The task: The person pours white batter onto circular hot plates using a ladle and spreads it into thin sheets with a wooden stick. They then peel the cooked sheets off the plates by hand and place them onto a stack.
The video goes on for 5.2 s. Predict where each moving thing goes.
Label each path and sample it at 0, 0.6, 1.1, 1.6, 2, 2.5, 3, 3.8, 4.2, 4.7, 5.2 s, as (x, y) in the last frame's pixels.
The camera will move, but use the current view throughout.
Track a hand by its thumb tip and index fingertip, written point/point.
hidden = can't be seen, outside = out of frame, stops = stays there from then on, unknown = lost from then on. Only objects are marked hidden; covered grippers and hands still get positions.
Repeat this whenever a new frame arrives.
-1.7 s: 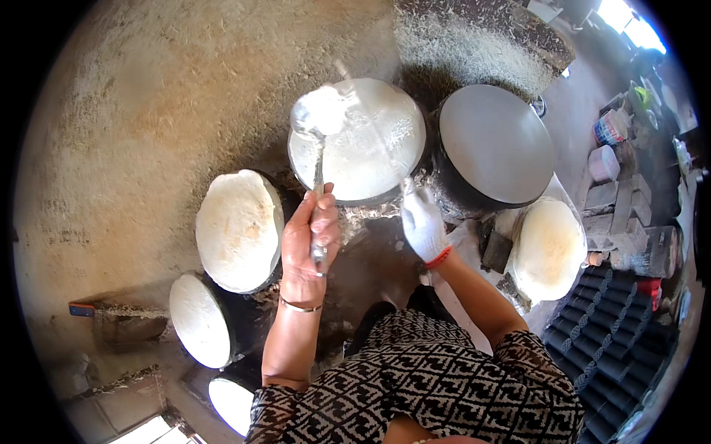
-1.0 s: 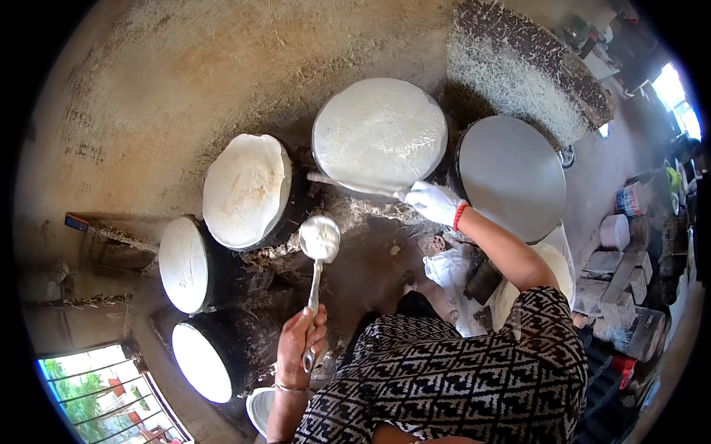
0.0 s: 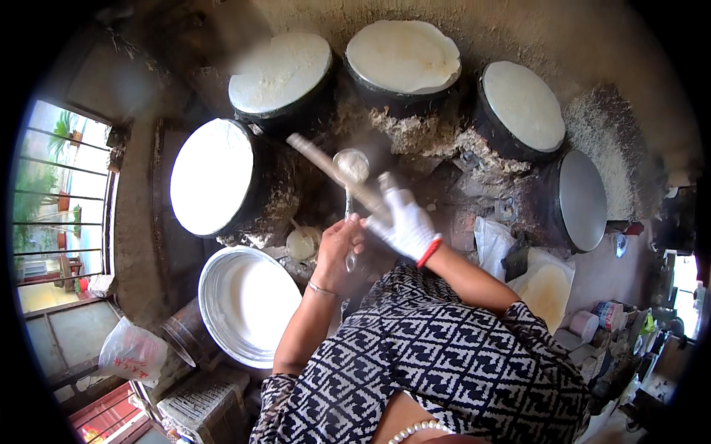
metal ladle: (350, 194) (325, 157) (352, 151) (364, 146) (371, 166) (397, 183) (369, 177) (210, 302) (238, 297) (254, 307) (229, 311)
flat wooden spreading stick: (340, 178) (322, 182) (346, 182) (344, 176) (339, 181) (360, 202) (321, 228) (205, 316) (264, 291) (271, 298) (266, 291)
round cooked sheet with golden patch: (402, 57) (402, 57) (404, 52) (518, 81) (604, 316) (578, 301) (537, 281) (529, 270) stops
left hand: (355, 218)/(362, 224) (330, 183)/(339, 182) (354, 186)/(365, 186) (350, 183)/(359, 184) (342, 185)/(352, 190) (354, 204)/(369, 209) (310, 227)/(333, 222) (223, 319)/(226, 319) (248, 312)/(249, 314) (261, 319)/(264, 322) (237, 330)/(236, 331)
right hand: (374, 221)/(394, 175) (444, 144)/(448, 123) (399, 72)/(386, 67) (573, 127)/(575, 121) (622, 358)/(627, 355) (593, 340)/(597, 336) (539, 317)/(547, 317) (240, 329)/(236, 312) (267, 291)/(265, 288) (277, 299)/(275, 298) (276, 295)/(272, 292)

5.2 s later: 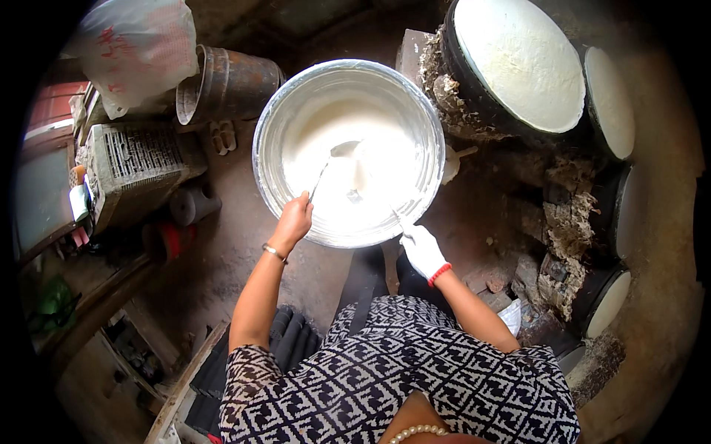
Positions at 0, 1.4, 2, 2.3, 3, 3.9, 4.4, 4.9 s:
metal ladle: (325, 169) (343, 197) (344, 206) (530, 272) (569, 395) (558, 382) (591, 400) (585, 368)
flat wooden spreading stick: (398, 216) (432, 253) (496, 218) (567, 275) (524, 388) (536, 391) (539, 387) (550, 379)
left hand: (311, 201)/(308, 198) (330, 196)/(343, 207) (315, 238)/(329, 242) (496, 292)/(495, 293) (574, 390)/(568, 389) (557, 375)/(559, 375) (590, 393)/(587, 392) (590, 367)/(586, 361)
right hand: (404, 238)/(402, 227) (446, 278)/(440, 270) (481, 280)/(495, 265) (522, 317)/(532, 313) (506, 390)/(511, 390) (520, 390)/(524, 391) (533, 379)/(532, 381) (540, 374)/(541, 378)

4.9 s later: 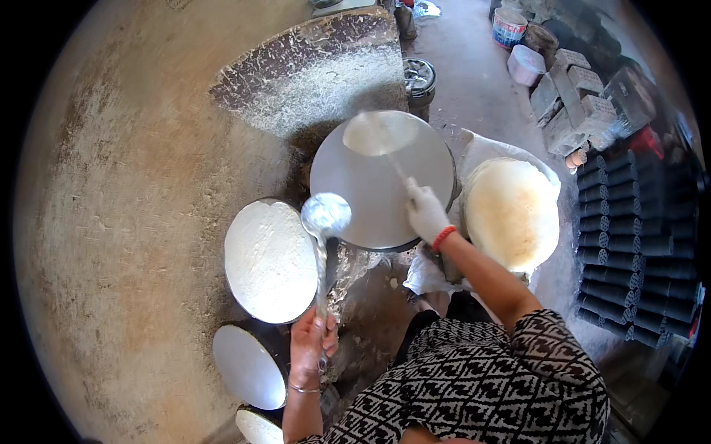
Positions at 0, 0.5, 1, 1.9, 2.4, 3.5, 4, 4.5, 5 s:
metal ladle: (322, 255) (360, 331) (367, 349) (383, 362) (388, 362) (361, 382) (349, 388) (348, 383) (369, 378)
flat wooden spreading stick: (392, 159) (395, 142) (373, 182) (382, 175) (363, 162) (341, 237) (343, 231) (356, 240) (389, 243)
left hand: (322, 315)/(331, 315) (366, 372)/(372, 373) (378, 384)/(383, 381) (402, 390)/(406, 388) (408, 390)/(410, 385) (371, 408)/(376, 403) (359, 414)/(361, 409) (355, 412)/(358, 405) (379, 406)/(381, 399)
right hand: (413, 200)/(412, 179) (415, 183)/(411, 168) (414, 217)/(405, 199) (421, 186)/(407, 177) (415, 178)/(396, 170) (355, 275)/(355, 276) (367, 265)/(368, 257) (386, 273)/(385, 261) (427, 267)/(420, 254)

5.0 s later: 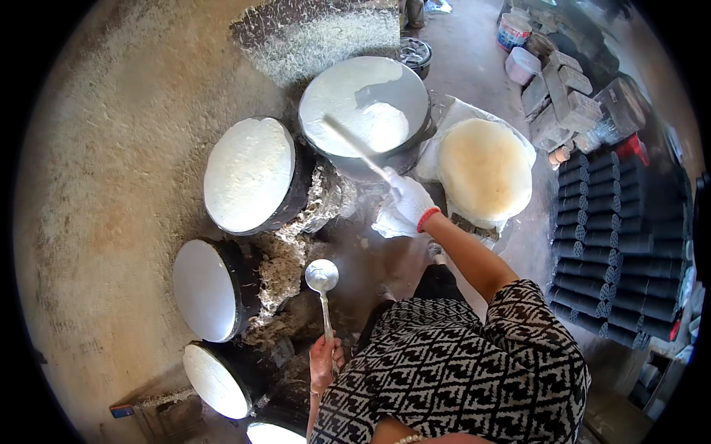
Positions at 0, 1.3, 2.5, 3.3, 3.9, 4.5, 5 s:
metal ladle: (324, 303) (380, 269) (332, 204) (348, 122) (343, 244) outside (423, 424)
flat wooden spreading stick: (361, 152) (390, 86) (403, 90) (372, 110) (393, 84) (321, 284) (398, 412)
left hand: (331, 338)/(335, 332) (400, 304)/(400, 298) (339, 248)/(348, 243) (341, 147)/(352, 147) (354, 305)/(373, 286) (439, 440)/(442, 437) (434, 424)/(434, 422)
right hand: (395, 181)/(389, 167) (425, 107)/(422, 100) (414, 112)/(412, 109) (405, 161)/(400, 149) (408, 114)/(404, 107) (385, 274)/(373, 268) (407, 404)/(397, 409)

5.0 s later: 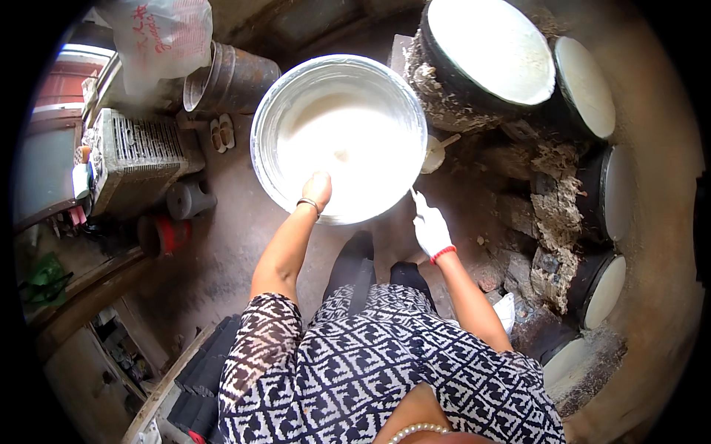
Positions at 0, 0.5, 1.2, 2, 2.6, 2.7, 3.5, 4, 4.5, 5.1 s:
metal ladle: (332, 168) (333, 161) (326, 165) (314, 161) (336, 171) (328, 160) (330, 131) (316, 137) (570, 196) (649, 222)
flat wooden spreading stick: (413, 194) (376, 188) (370, 195) (392, 201) (381, 193) (383, 187) (409, 206) (476, 161) (591, 223) (612, 249)
left hand: (322, 181)/(322, 181) (330, 171)/(330, 176) (325, 191)/(326, 194) (305, 197)/(302, 193) (326, 186)/(332, 186) (320, 184)/(327, 184) (321, 143)/(331, 144) (310, 173)/(317, 179) (546, 200)/(546, 209) (646, 214)/(642, 220)
right hand: (419, 219)/(418, 197) (380, 197)/(378, 188) (378, 208)/(372, 203) (405, 228)/(402, 216) (384, 205)/(381, 200) (392, 202)/(390, 196) (426, 242)/(423, 235) (469, 237)/(481, 225) (561, 260)/(570, 255) (593, 261)/(593, 258)

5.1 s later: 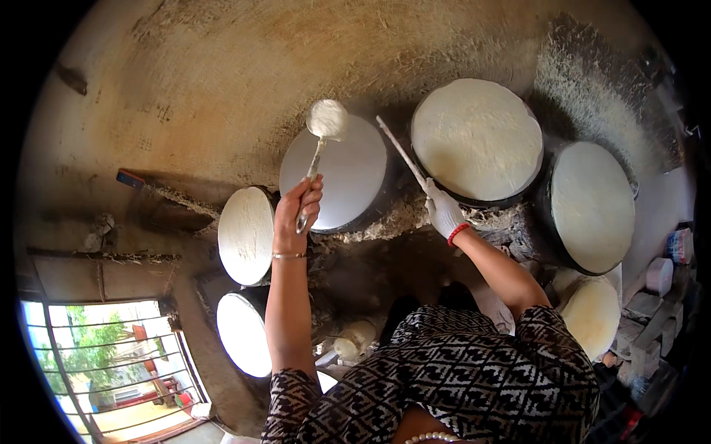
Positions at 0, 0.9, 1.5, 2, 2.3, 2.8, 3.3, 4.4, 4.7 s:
metal ladle: (318, 154) (240, 131) (264, 210) (278, 266) (293, 293) (305, 308) (322, 315) (339, 312) (335, 307)
flat wooden spreading stick: (405, 158) (383, 164) (329, 159) (341, 140) (344, 172) (323, 150) (316, 179) (325, 174) (345, 155)
left hand: (305, 180)/(317, 180) (264, 167)/(263, 162) (260, 250)/(268, 245) (274, 311)/(281, 304) (291, 326)/(298, 326) (309, 339)/(313, 340) (329, 346)/(337, 349) (354, 340)/(360, 341) (346, 337)/(353, 340)
right hand: (424, 200)/(423, 193) (394, 202)/(390, 185) (347, 188)/(348, 181) (353, 173)/(351, 166) (360, 198)/(356, 185) (353, 166)/(346, 159) (357, 178)/(357, 177) (353, 167)/(354, 166) (384, 163)/(385, 162)

